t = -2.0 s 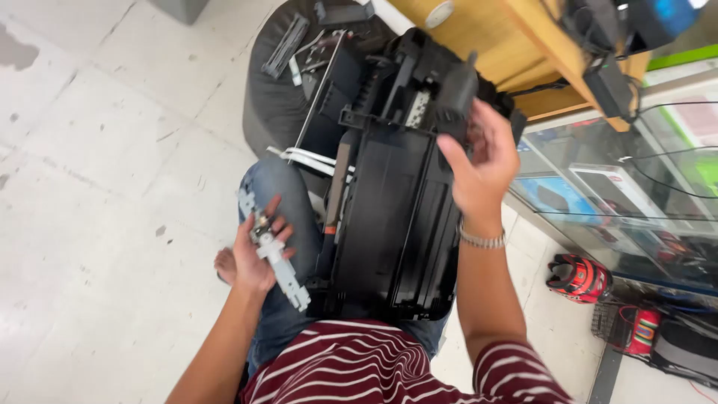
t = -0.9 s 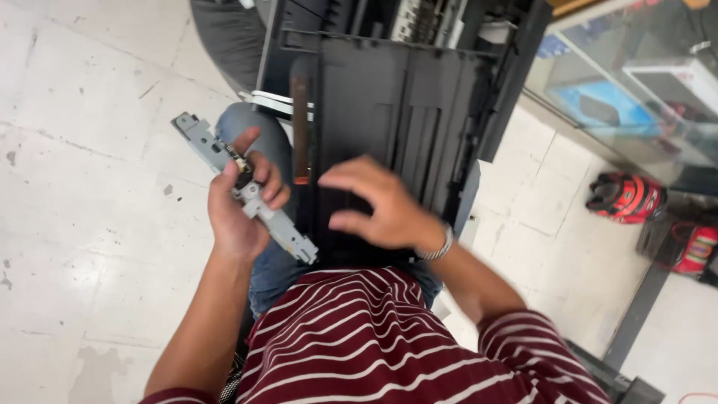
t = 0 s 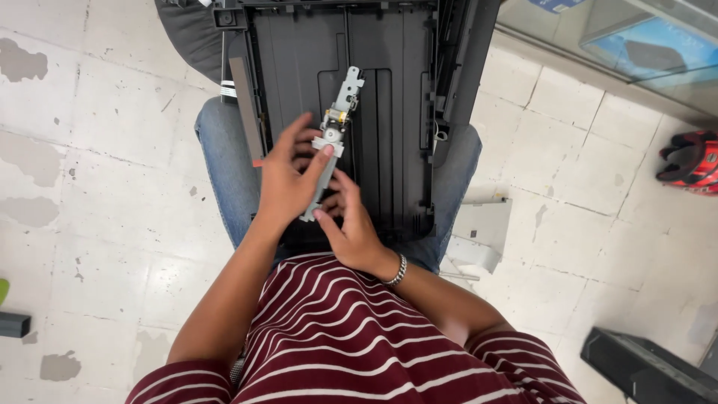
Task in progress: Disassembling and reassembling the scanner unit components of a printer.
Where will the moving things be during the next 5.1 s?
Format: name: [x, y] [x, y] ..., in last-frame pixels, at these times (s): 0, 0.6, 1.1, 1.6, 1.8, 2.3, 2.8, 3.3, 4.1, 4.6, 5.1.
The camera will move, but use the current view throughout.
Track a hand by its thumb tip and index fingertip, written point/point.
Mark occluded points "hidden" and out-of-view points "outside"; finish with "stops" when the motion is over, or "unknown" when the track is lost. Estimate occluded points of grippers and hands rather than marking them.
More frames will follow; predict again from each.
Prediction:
metal scanner carriage with motor and sensor bar: [331, 144] [347, 141] [318, 145] [368, 152] [360, 148] [354, 140] [341, 135] [326, 123] [327, 124] [326, 124] [351, 120]
left hand: [328, 148]/[305, 114] [345, 149]/[338, 126] [327, 152]/[311, 113] [381, 170]/[347, 116] [374, 170]/[340, 116] [350, 154]/[330, 116] [338, 161]/[331, 121] [336, 157]/[313, 120] [331, 153]/[310, 118] [326, 155]/[311, 120] [348, 149]/[341, 117]
right hand: [319, 211]/[337, 167] [408, 212]/[408, 198] [434, 231]/[435, 223] [366, 217]/[393, 178] [356, 204]/[369, 172] [364, 197]/[369, 162] [361, 196]/[359, 160] [356, 195]/[355, 171] [361, 186]/[356, 166] [356, 192]/[354, 169] [349, 207]/[362, 163]

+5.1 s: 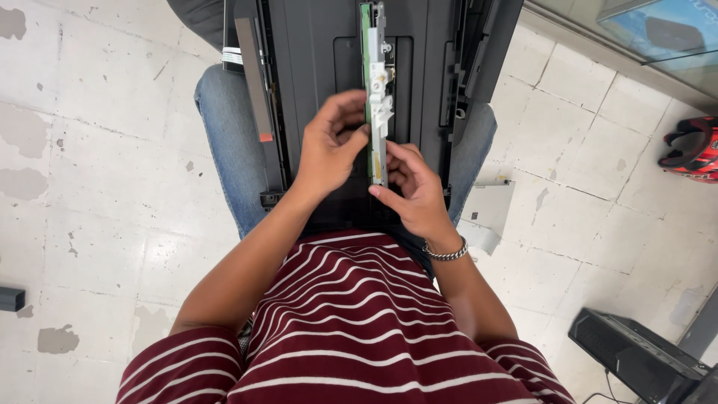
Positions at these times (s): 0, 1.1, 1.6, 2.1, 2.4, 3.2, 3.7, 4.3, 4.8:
metal scanner carriage with motor and sensor bar: [376, 94] [370, 128] [347, 133] [346, 133] [345, 132] [359, 134] [357, 131] [384, 107] [377, 103]
left hand: [371, 126]/[365, 91] [372, 151]/[363, 112] [348, 154]/[335, 117] [356, 158]/[335, 117] [355, 155]/[338, 116] [355, 147]/[346, 112] [348, 140]/[345, 111] [361, 138]/[357, 115] [363, 142]/[358, 114]
right hand: [370, 189]/[384, 142] [378, 179]/[386, 149] [358, 181]/[366, 157] [362, 185]/[370, 157] [362, 185]/[370, 158] [369, 181]/[367, 158] [357, 180]/[351, 157] [373, 160]/[400, 132] [367, 158]/[392, 130]

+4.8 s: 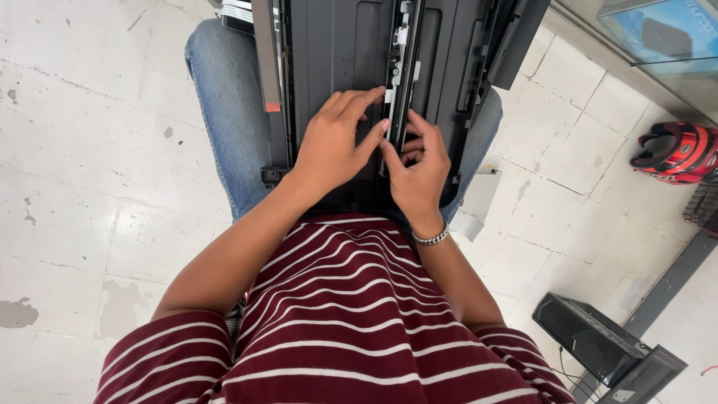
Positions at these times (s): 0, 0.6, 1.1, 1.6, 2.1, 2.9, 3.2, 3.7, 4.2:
metal scanner carriage with motor and sensor bar: [402, 81] [402, 92] [402, 96] [417, 84] [424, 86] [419, 90] [416, 89] [419, 87] [409, 87]
left hand: [385, 122]/[383, 91] [378, 112]/[369, 74] [384, 110]/[383, 77] [385, 117]/[384, 85] [384, 113]/[385, 70] [388, 98]/[398, 73] [392, 99]/[396, 73] [389, 98]/[396, 81] [390, 108]/[399, 79]
right hand: [383, 139]/[412, 111] [408, 147]/[397, 124] [405, 152]/[404, 122] [409, 141]/[427, 114] [425, 143]/[429, 116] [421, 143]/[417, 118] [417, 145]/[419, 119] [404, 141]/[424, 126] [397, 139]/[417, 119]

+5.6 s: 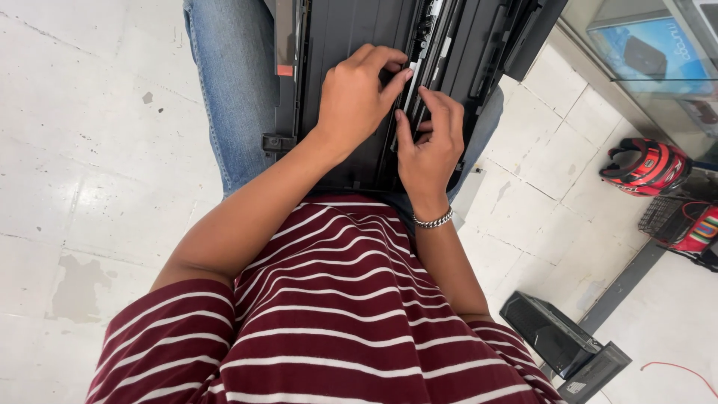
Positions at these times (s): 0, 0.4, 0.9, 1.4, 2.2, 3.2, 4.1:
metal scanner carriage with motor and sensor bar: [422, 65] [420, 68] [415, 69] [419, 68] [420, 70] [430, 89] [400, 101]
left hand: [406, 71]/[402, 60] [405, 78]/[402, 56] [401, 81]/[405, 64] [405, 80]/[407, 67] [406, 81]/[407, 69] [415, 85]/[419, 48] [373, 46]/[363, 19]
right hand: [402, 111]/[420, 89] [401, 120]/[429, 89] [394, 122]/[424, 91] [402, 119]/[430, 89] [401, 123]/[427, 93] [428, 142]/[438, 114] [440, 131]/[432, 111]

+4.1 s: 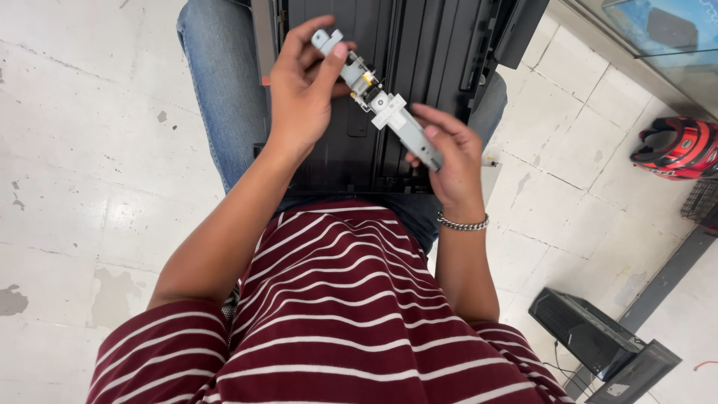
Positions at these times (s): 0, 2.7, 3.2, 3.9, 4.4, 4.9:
metal scanner carriage with motor and sensor bar: [379, 101] hidden hidden [426, 88] stops
right hand: [425, 129]/[417, 108] [504, 149]/[504, 143] [491, 138]/[492, 131] [402, 142]/[438, 141] [408, 144]/[428, 153] [405, 144]/[433, 143]

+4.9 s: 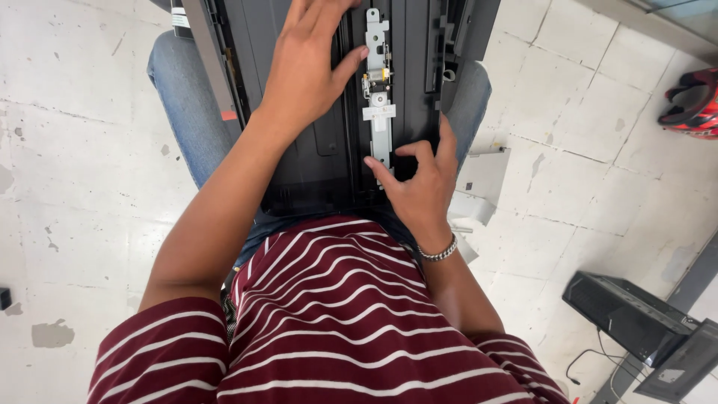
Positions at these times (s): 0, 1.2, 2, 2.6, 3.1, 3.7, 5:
metal scanner carriage with motor and sensor bar: [378, 101] [362, 118] stops
black plastic scanner base tray: [339, 88] [336, 71] [331, 87] [321, 86] [300, 84] [317, 82] [421, 63]
left hand: [362, 49]/outside [220, 85]/[229, 90] [234, 117]/[233, 115] [230, 130]/[223, 127] [207, 127]/[202, 124] [194, 111]/[216, 119] unknown
right hand: [372, 158]/[401, 154] [422, 133]/[427, 135] [453, 143]/[434, 149] [434, 157]/[428, 152] [394, 171]/[402, 167] [409, 150]/[403, 159] [489, 168]/[486, 175]

